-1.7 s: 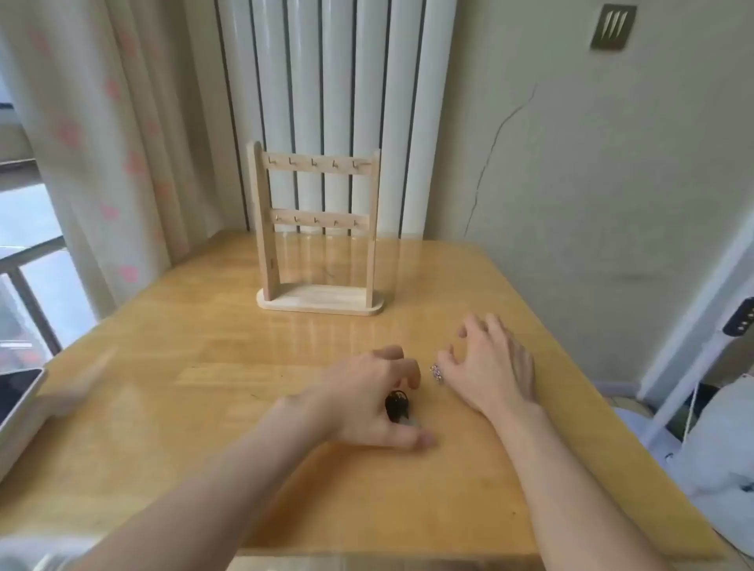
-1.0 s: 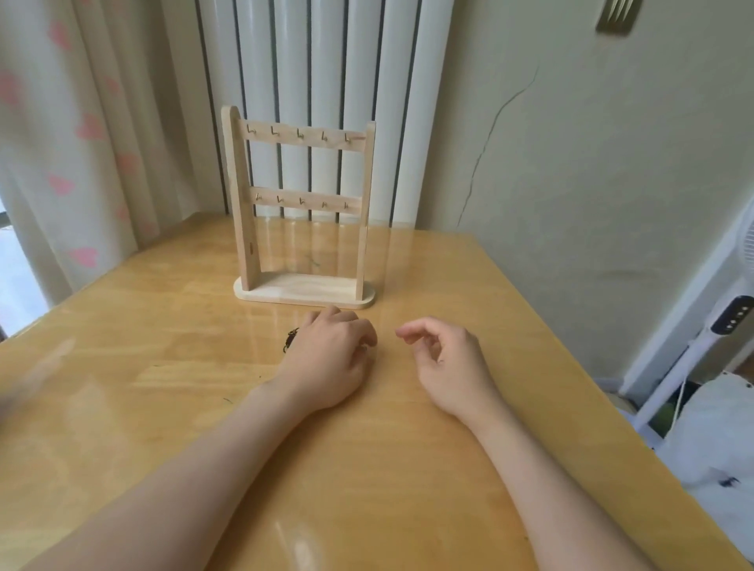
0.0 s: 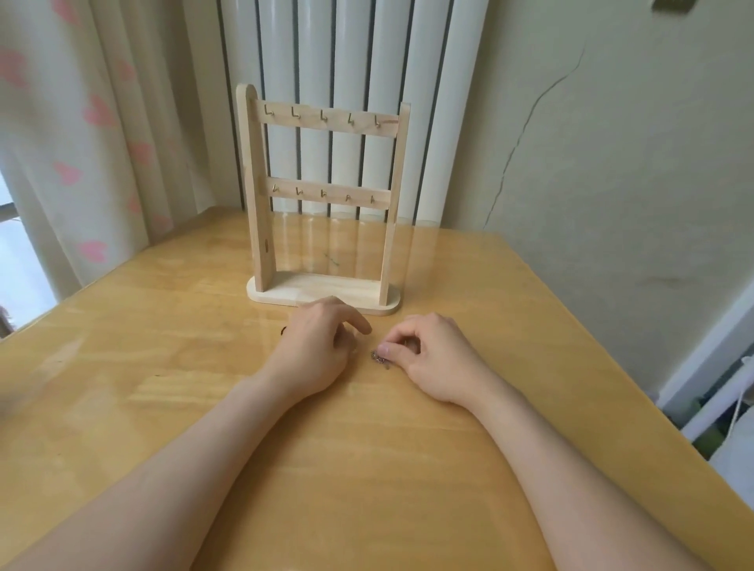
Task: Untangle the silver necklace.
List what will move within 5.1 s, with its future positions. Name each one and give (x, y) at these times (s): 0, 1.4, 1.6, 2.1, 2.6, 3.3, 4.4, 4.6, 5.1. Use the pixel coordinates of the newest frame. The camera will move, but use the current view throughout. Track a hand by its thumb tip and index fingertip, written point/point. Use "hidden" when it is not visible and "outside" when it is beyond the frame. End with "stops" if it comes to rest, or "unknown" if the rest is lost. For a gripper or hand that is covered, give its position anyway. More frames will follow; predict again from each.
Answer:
silver chain necklace: (381, 357) (377, 317) (384, 320) (378, 326) (375, 325) (372, 316) (372, 322) (374, 327) (380, 333)
left hand: (340, 334)/(366, 332) (366, 317)/(371, 322) (370, 324)/(375, 333) (368, 324)/(369, 339) (372, 319)/(371, 332) (366, 314)/(366, 331) (367, 321)/(362, 337) (371, 325)/(364, 340) (379, 333)/(374, 345)
right hand: (380, 347)/(379, 358) (384, 322)/(378, 325) (393, 311)/(383, 324) (389, 322)/(380, 326) (375, 337)/(380, 309) (382, 325)/(375, 328) (374, 330)/(381, 333) (379, 328)/(381, 335) (385, 332)/(387, 339)

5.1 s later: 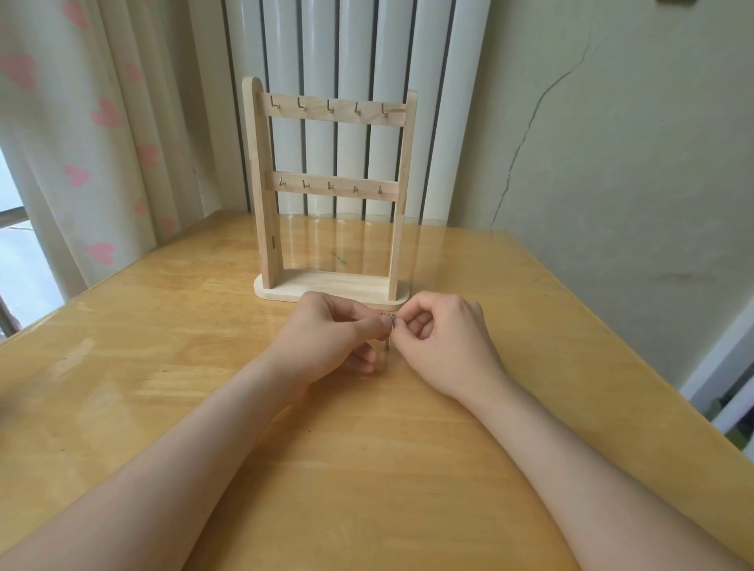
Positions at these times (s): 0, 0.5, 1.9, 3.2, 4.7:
left hand: (390, 324)/(386, 337) (387, 320)/(382, 339) (377, 309)/(378, 323) (370, 305)/(369, 325) (380, 318)/(368, 334)
right hand: (396, 324)/(399, 331) (391, 330)/(405, 337) (411, 307)/(400, 302) (402, 314)/(394, 313) (401, 306)/(400, 293)

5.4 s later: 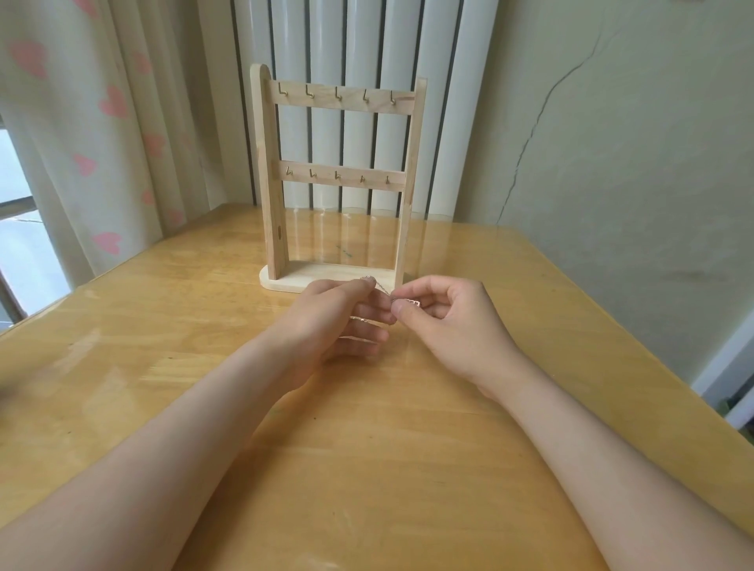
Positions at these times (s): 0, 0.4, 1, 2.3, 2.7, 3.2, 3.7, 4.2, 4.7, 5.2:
silver chain necklace: (398, 299) (384, 304) (392, 312) (393, 317) (397, 324) (391, 350) (393, 337) (393, 341) (408, 346) (396, 338)
left hand: (372, 280)/(390, 309) (363, 301)/(378, 303) (379, 305)/(378, 321) (384, 292)/(391, 320) (391, 295)/(388, 322) (390, 318)/(383, 335) (395, 308)/(387, 328) (398, 320)/(391, 328) (391, 308)/(389, 323) (397, 313)/(395, 331)
right hand: (398, 307)/(395, 299) (395, 310)/(393, 299) (408, 309)/(391, 304) (406, 318)/(396, 310) (400, 308)/(399, 313) (406, 305)/(405, 328) (401, 321)/(399, 331) (404, 310)/(401, 326) (407, 326)/(421, 344) (397, 318)/(416, 341)

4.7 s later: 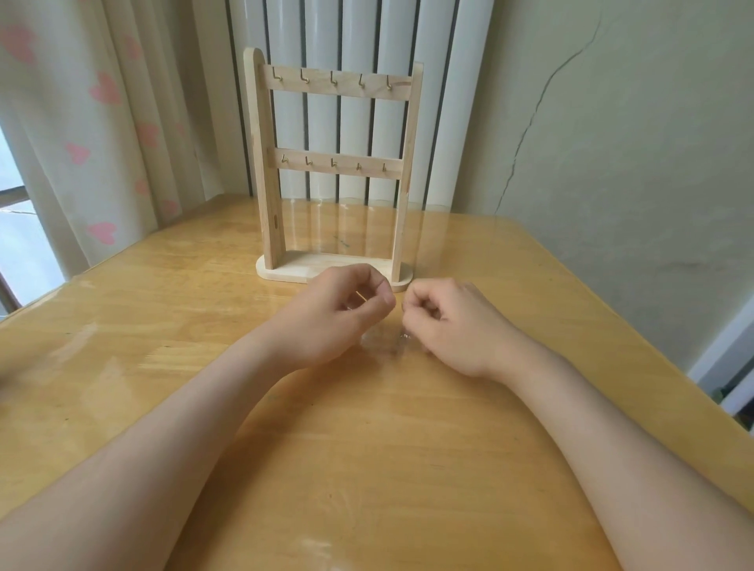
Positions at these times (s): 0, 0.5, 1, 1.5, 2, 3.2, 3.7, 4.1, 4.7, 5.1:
silver chain necklace: (405, 333) (393, 325) (394, 292) (392, 289) (385, 293) (400, 296) (388, 302) (393, 292) (392, 282) (387, 284)
left hand: (388, 296)/(386, 310) (394, 301)/(391, 318) (394, 277)/(385, 316) (387, 287)/(395, 301) (386, 298)/(387, 297) (405, 308)/(397, 304) (381, 286)/(379, 297) (385, 280)/(392, 286) (374, 274)/(383, 273) (376, 274)/(388, 281)
right hand: (404, 314)/(417, 331) (394, 305)/(413, 328) (404, 291)/(403, 305) (391, 297)/(390, 311) (408, 284)/(418, 267) (403, 281)/(399, 282) (392, 290)/(389, 295) (397, 298)/(395, 306) (404, 290)/(400, 307) (407, 288)/(402, 288)

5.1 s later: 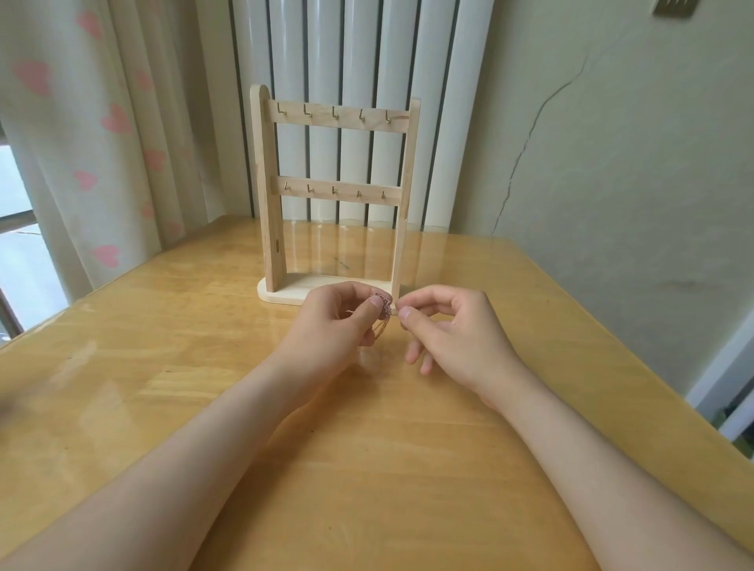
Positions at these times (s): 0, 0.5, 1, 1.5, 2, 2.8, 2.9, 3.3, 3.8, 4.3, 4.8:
silver chain necklace: (386, 308) (397, 305) (399, 309) (392, 326) (395, 332) (401, 327) (399, 329) (398, 334) (402, 337) (399, 323) (401, 318)
left hand: (375, 299)/(387, 306) (401, 314)/(395, 300) (393, 312)/(397, 305) (391, 303)/(391, 325) (390, 330)/(383, 347) (391, 328)/(399, 327) (384, 327)/(394, 329) (397, 318)/(394, 332) (394, 329)/(398, 335) (386, 316)/(389, 327) (390, 310)/(393, 324)
right hand: (406, 312)/(401, 312) (405, 304)/(399, 322) (407, 309)/(406, 326) (407, 312)/(401, 332) (401, 325)/(406, 337) (411, 323)/(415, 331) (414, 325)/(418, 329) (409, 335)/(412, 323) (413, 328)/(415, 350) (408, 307)/(412, 320) (403, 302)/(408, 316)

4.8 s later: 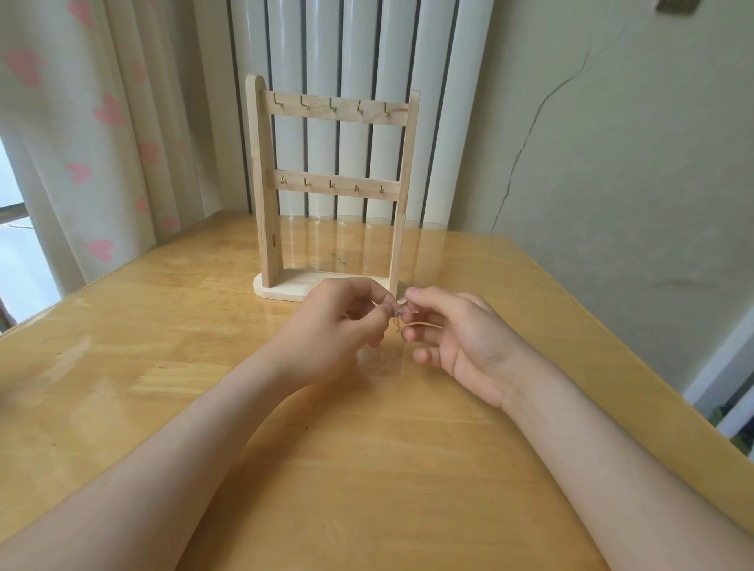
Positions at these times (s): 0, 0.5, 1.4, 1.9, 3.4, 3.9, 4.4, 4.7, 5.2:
silver chain necklace: (398, 314) (397, 315) (388, 318) (391, 315) (393, 298) (388, 303) stops
left hand: (388, 306)/(391, 321) (388, 303)/(389, 317) (381, 295)/(375, 311) (378, 299)/(380, 296) (386, 293)/(394, 300) (386, 289)/(389, 310) (389, 286)/(396, 313) (386, 294)/(388, 309) (384, 304)/(384, 315)
right hand: (401, 298)/(406, 313) (401, 316)/(413, 309) (404, 307)/(402, 300) (398, 296)/(400, 321) (403, 287)/(400, 286) (398, 304)/(399, 297) (412, 307)/(399, 316) (392, 309)/(393, 311) (394, 310)/(394, 317)

